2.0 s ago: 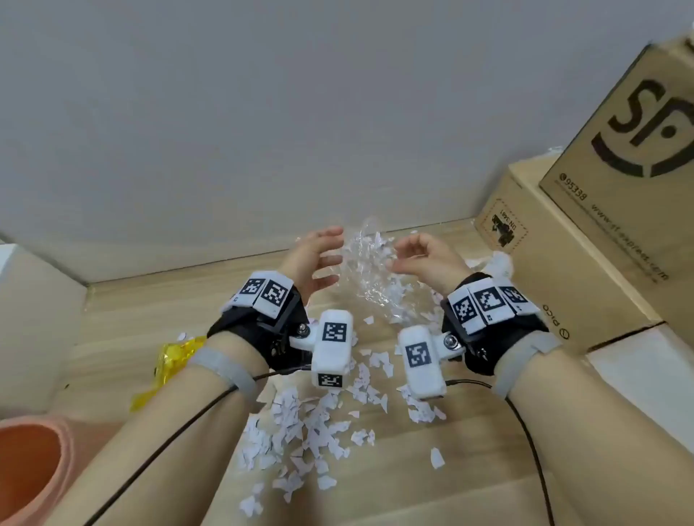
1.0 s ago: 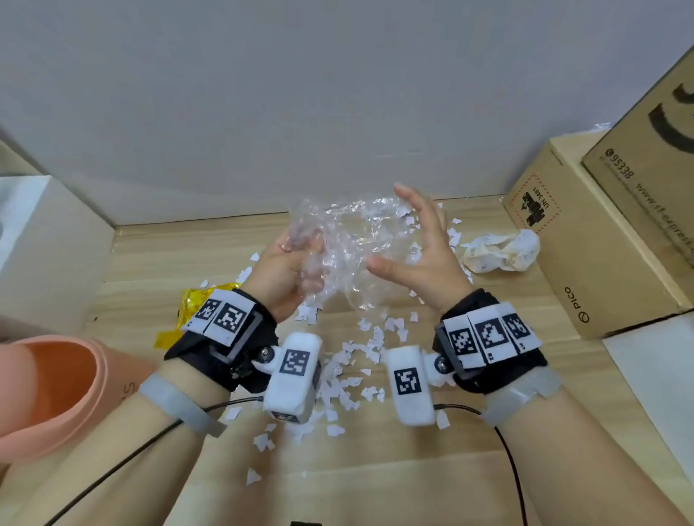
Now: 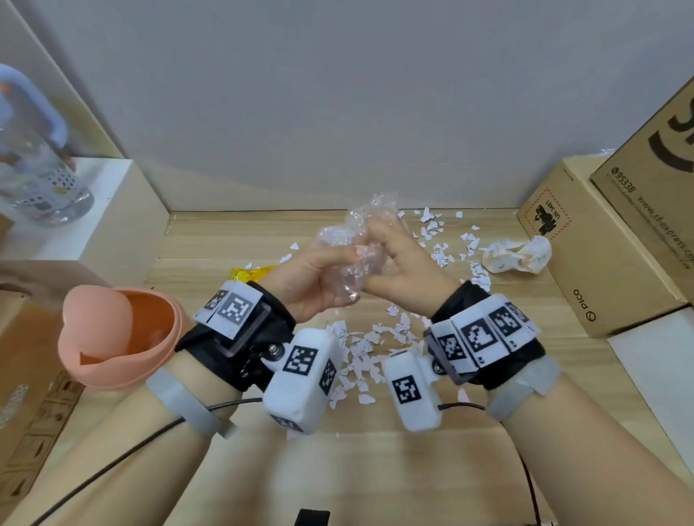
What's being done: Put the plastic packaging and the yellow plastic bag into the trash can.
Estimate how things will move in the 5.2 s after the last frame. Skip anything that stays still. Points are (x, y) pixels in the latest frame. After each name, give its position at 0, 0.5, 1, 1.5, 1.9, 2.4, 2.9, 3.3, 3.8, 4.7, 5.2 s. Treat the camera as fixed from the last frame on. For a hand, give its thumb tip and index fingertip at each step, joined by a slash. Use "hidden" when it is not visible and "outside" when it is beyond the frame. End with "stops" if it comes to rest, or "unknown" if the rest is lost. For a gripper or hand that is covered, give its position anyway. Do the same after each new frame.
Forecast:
clear plastic packaging: (352, 247) (302, 262) (255, 279) (189, 285) (176, 297) (190, 292) (202, 287) (202, 287) hidden hidden hidden
yellow plastic bag: (250, 274) (250, 274) (250, 274) (250, 274) (250, 274) (250, 274) (248, 276) (250, 267) (204, 245) (216, 261) (220, 263)
pink swing-lid trash can: (123, 336) (123, 336) (123, 336) (123, 336) (168, 339) (176, 322) (195, 299) (197, 292) (201, 291) (205, 289) (209, 287)
left hand: (372, 254)/(382, 251) (290, 269)/(305, 233) (242, 289)/(238, 236) (104, 305)/(85, 271) (127, 302)/(121, 267) (134, 296)/(136, 262) (161, 266)/(155, 237) (164, 257)/(159, 227) (165, 253)/(167, 226) stops
right hand: (353, 282)/(353, 255) (294, 288)/(286, 236) (250, 298)/(231, 275) (196, 303)/(190, 258) (178, 317)/(177, 295) (138, 351)/(176, 348) (262, 284)/(259, 287) (279, 276)/(265, 272) (206, 267)/(199, 253) (203, 271)/(206, 263) (212, 257)/(212, 248)

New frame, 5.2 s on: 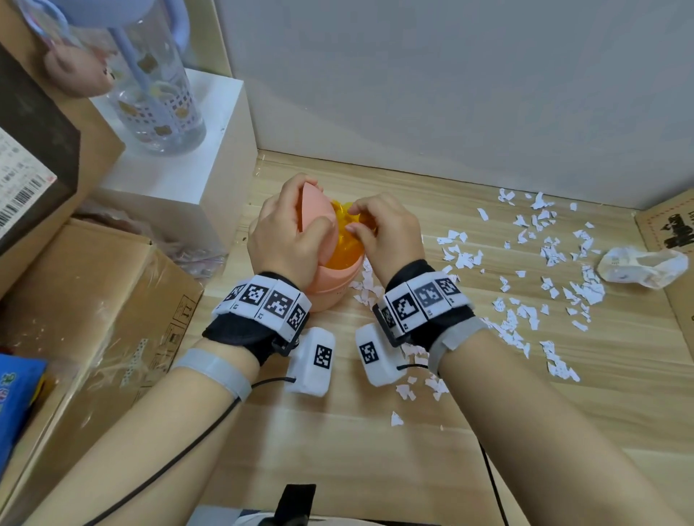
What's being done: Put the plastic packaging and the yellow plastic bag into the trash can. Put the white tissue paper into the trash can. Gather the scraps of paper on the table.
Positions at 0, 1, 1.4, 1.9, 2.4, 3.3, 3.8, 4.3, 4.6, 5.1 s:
yellow plastic bag: (345, 230) (387, 224) (403, 222) stops
crumpled white tissue: (642, 267) (642, 267) (642, 267) (663, 273) (547, 186) (435, 239) (384, 248) (338, 256) (313, 261) (313, 261)
pink swing-lid trash can: (330, 255) (335, 245) (399, 246) (427, 242) (415, 246) (391, 261) (377, 258) (346, 243) (292, 266) (312, 268)
left hand: (324, 217)/(317, 181) (334, 215)/(322, 176) (385, 207)/(363, 173) (403, 206)/(386, 170) (405, 209)/(386, 177) (407, 230)/(398, 189) (362, 252)/(364, 199) (315, 240)/(330, 182) (242, 244)/(248, 211) (321, 210)/(325, 142)
right hand: (348, 225)/(350, 214) (335, 283)/(341, 276) (535, 264)/(556, 229) (584, 285)/(586, 279) (539, 181)/(576, 173) (417, 249)/(435, 235) (383, 310)/(383, 281) (343, 305)/(334, 278) (355, 332)/(355, 272) (403, 327)/(408, 287)

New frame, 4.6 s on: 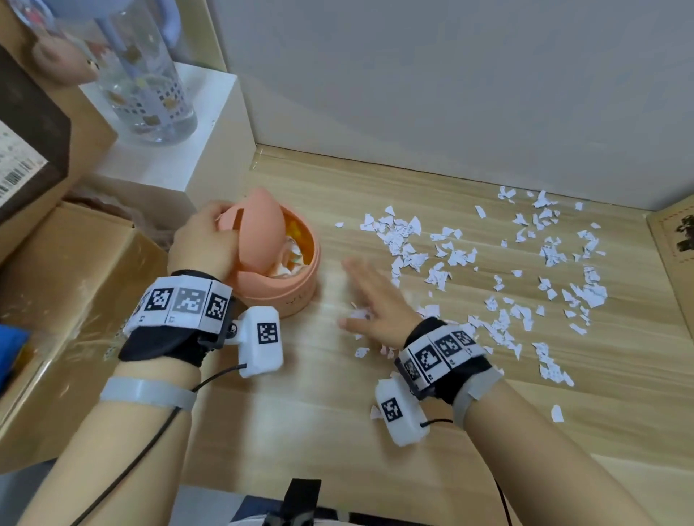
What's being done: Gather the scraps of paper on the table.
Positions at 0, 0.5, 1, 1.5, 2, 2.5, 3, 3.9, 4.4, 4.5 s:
white paper scraps: (477, 287) (477, 287) (477, 287) (500, 296) (540, 289) (560, 267) (525, 284) (535, 324) (503, 334) (502, 332)
left hand: (224, 231)/(233, 200) (286, 195)/(286, 127) (360, 242)/(339, 211) (437, 216)/(443, 217) (519, 241)/(522, 258) (536, 217)/(544, 224) (521, 211)/(524, 188) (511, 302)/(511, 288) (421, 286)/(405, 257) (434, 288)/(419, 257)
right hand: (334, 322)/(339, 263) (389, 321)/(397, 282) (508, 316)/(545, 285) (531, 273)/(533, 251) (534, 271)/(522, 260) (552, 249)/(542, 233) (541, 215)/(546, 196) (515, 317)/(513, 283) (556, 298)/(588, 284) (540, 288)/(566, 270)

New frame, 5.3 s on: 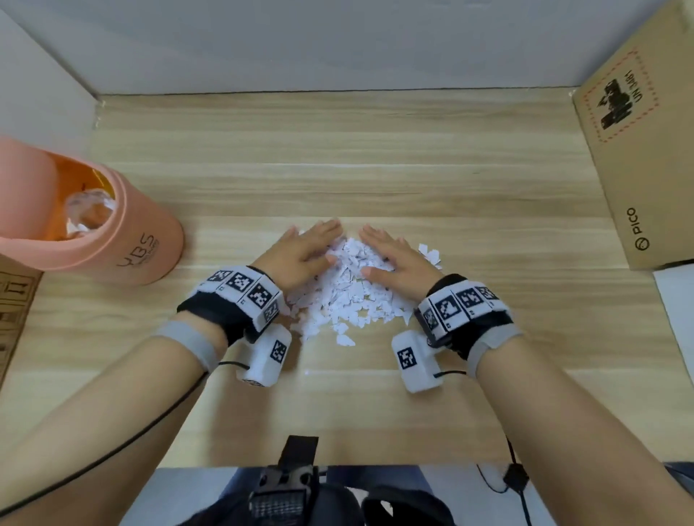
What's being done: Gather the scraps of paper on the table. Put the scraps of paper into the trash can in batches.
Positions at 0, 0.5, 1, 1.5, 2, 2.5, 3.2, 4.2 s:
pink swing-lid trash can: (89, 215) (89, 215) (89, 215) (168, 210) (240, 223) (245, 247) (243, 249) (217, 223)
white paper scraps: (349, 287) (332, 279) (304, 282) (309, 268) (273, 265) (257, 259) (261, 303) (281, 296)
left hand: (334, 254)/(342, 225) (312, 283)/(306, 249) (38, 154)/outside (116, 197)/(65, 136) (200, 219)/(144, 130) (224, 247)/(168, 147) (214, 254)/(168, 151) (184, 234)/(131, 135)
right hand: (361, 268)/(361, 228) (337, 283)/(367, 249) (290, 317)/(311, 235) (316, 297)/(313, 261) (249, 203)/(257, 188) (216, 230)/(210, 211) (221, 245)/(215, 257) (247, 242)/(228, 204)

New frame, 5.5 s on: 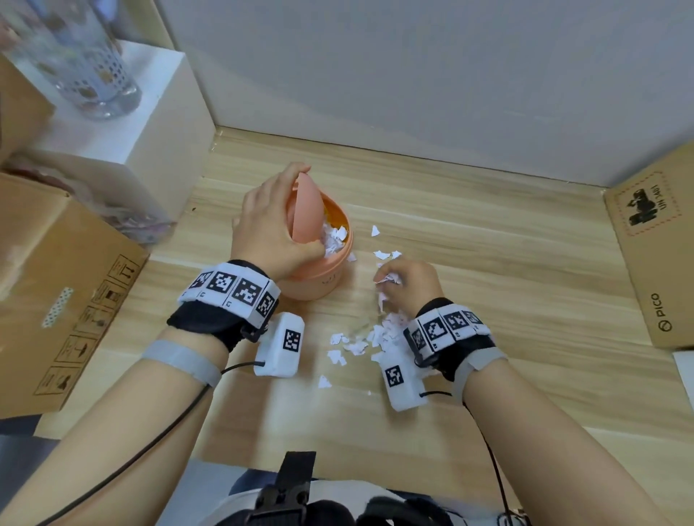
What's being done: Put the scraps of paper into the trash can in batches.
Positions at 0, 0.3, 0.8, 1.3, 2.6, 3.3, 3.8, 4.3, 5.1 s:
white paper scraps: (385, 325) (393, 348) (390, 348) (397, 337) (369, 344) (361, 339) stops
right hand: (381, 282)/(375, 279) (327, 207)/(323, 197) (336, 222)/(318, 199) (408, 360)/(417, 294) (326, 217)/(331, 223) (332, 207)/(335, 192) (380, 129)/(337, 186) (351, 158)/(299, 229) (410, 215)/(398, 220)

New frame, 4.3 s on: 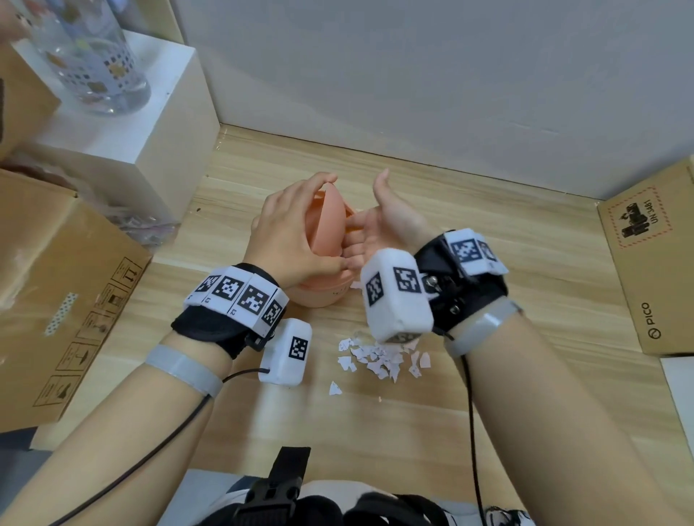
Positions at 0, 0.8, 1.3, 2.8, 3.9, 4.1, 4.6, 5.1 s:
pink swing-lid trash can: (324, 249) (331, 242) (315, 241) (333, 272) (333, 263) (338, 258) (336, 246) (336, 246)
white paper scraps: (382, 356) (382, 356) (375, 345) (419, 346) (398, 339) (399, 340) (398, 358) (399, 355)
left hand: (354, 261)/(334, 173) (356, 256)/(328, 167) (330, 250)/(299, 166) (364, 278)/(326, 189) (355, 274)/(322, 184) (358, 266)/(325, 179) (375, 261)/(307, 158) (350, 394)/(345, 319)
right hand: (376, 168)/(318, 237) (425, 225)/(412, 228) (354, 270)/(349, 245) (359, 242)/(348, 216) (416, 264)/(412, 256) (409, 288)/(421, 268) (384, 324)/(371, 305) (400, 357)/(396, 317)

